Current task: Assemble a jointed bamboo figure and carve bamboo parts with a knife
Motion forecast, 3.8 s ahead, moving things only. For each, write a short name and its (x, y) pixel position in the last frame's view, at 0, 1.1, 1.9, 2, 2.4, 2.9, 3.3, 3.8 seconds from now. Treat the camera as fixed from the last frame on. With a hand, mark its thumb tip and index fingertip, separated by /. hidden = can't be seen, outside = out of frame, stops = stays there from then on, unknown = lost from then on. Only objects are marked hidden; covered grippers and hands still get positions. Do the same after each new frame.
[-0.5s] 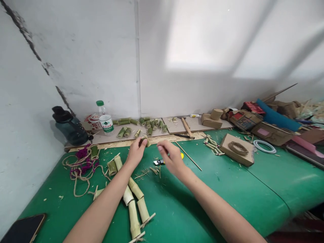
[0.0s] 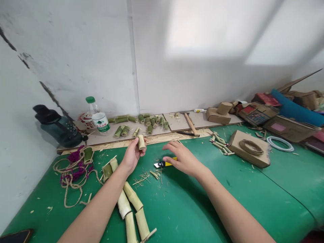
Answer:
short green bamboo piece: (142, 142) (146, 144) (146, 146) (147, 146) (149, 150) stops
yellow and black utility knife: (167, 163) (171, 147) (167, 150) (168, 151) (163, 156) (162, 159) stops
left hand: (140, 137)/(146, 140) (152, 147)/(148, 137) (154, 144)/(153, 141) (155, 146)/(154, 143) (159, 157)/(158, 146) (161, 159)/(158, 151) (160, 155)/(155, 153) (160, 154)/(154, 153)
right hand: (164, 158)/(163, 151) (167, 148)/(168, 145) (164, 151)/(162, 147) (163, 151)/(162, 148) (159, 158)/(158, 154) (159, 161)/(157, 156) (158, 160)/(156, 155) (158, 159)/(157, 153)

